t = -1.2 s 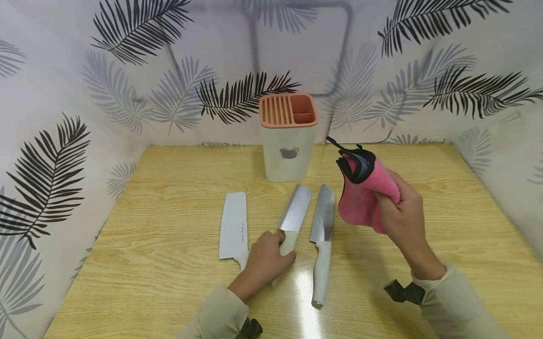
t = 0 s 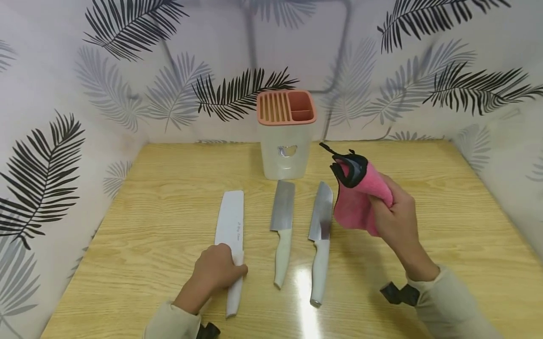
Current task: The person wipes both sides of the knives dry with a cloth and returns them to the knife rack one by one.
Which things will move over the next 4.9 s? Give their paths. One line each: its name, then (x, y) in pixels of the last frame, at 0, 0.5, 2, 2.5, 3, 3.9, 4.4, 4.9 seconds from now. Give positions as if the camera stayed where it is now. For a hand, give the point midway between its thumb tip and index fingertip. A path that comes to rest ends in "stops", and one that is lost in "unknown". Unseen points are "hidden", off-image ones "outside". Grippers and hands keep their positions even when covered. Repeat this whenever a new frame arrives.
pink cloth with black trim: (359, 192) (356, 192) (328, 175) (380, 152) (289, 227) (376, 161) (358, 186) (315, 203)
large white cleaver: (232, 239) (223, 226) (307, 214) (300, 209) (305, 182) (315, 214) (315, 219) (333, 150)
left hand: (241, 261) (240, 235) (305, 240) (302, 243) (301, 231) (316, 250) (315, 241) (309, 241)
right hand: (363, 180) (360, 181) (330, 177) (372, 155) (298, 227) (378, 156) (361, 191) (321, 205)

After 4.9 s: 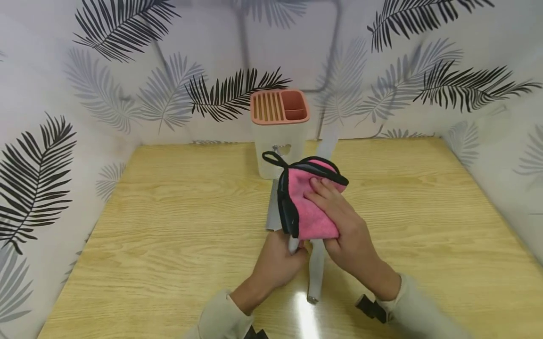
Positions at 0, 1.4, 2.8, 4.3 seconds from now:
pink cloth with black trim: (309, 201) (306, 216) (311, 231) (387, 181)
large white cleaver: (326, 149) (317, 164) (321, 167) (233, 220)
left hand: (304, 239) (296, 222) (298, 234) (234, 240)
right hand: (315, 203) (310, 216) (313, 218) (390, 183)

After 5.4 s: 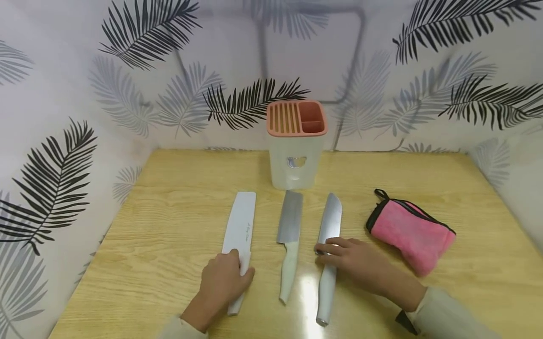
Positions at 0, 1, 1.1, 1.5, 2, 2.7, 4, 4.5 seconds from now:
santoku knife with white handle: (328, 247) (318, 239) (319, 232) (341, 127) (318, 72) (302, 83) (293, 112) (293, 110)
left hand: (248, 261) (263, 130) (264, 131) stops
right hand: (323, 255) (318, 242) (321, 232) (351, 137) (327, 77) (304, 89) (292, 122) (299, 113)

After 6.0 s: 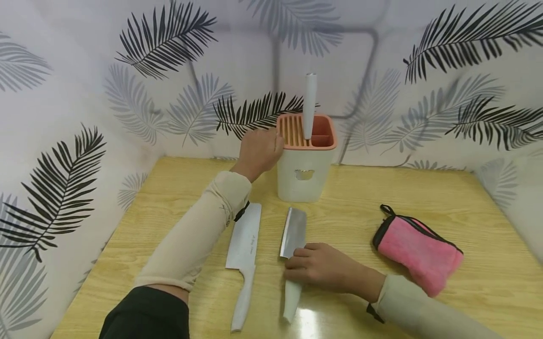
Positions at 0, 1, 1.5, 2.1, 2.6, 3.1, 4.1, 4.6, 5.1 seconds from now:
large white cleaver: (244, 257) (244, 257) (244, 257) (244, 257) (244, 257) (244, 257) (243, 253) (272, 264) (322, 197)
small steel cleaver with cream handle: (294, 249) (330, 112) (312, 111) (303, 127) (299, 125) stops
right hand: (291, 266) (333, 115) (313, 113) (301, 126) (296, 130) (295, 142) (251, 273) (272, 286) (330, 196)

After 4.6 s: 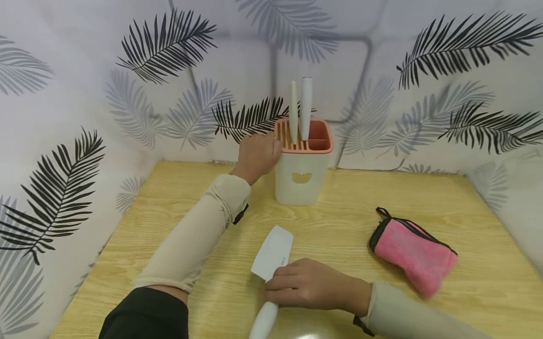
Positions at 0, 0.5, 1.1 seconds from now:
large white cleaver: (271, 266) (320, 198) (304, 106)
right hand: (271, 287) (327, 197) (305, 99)

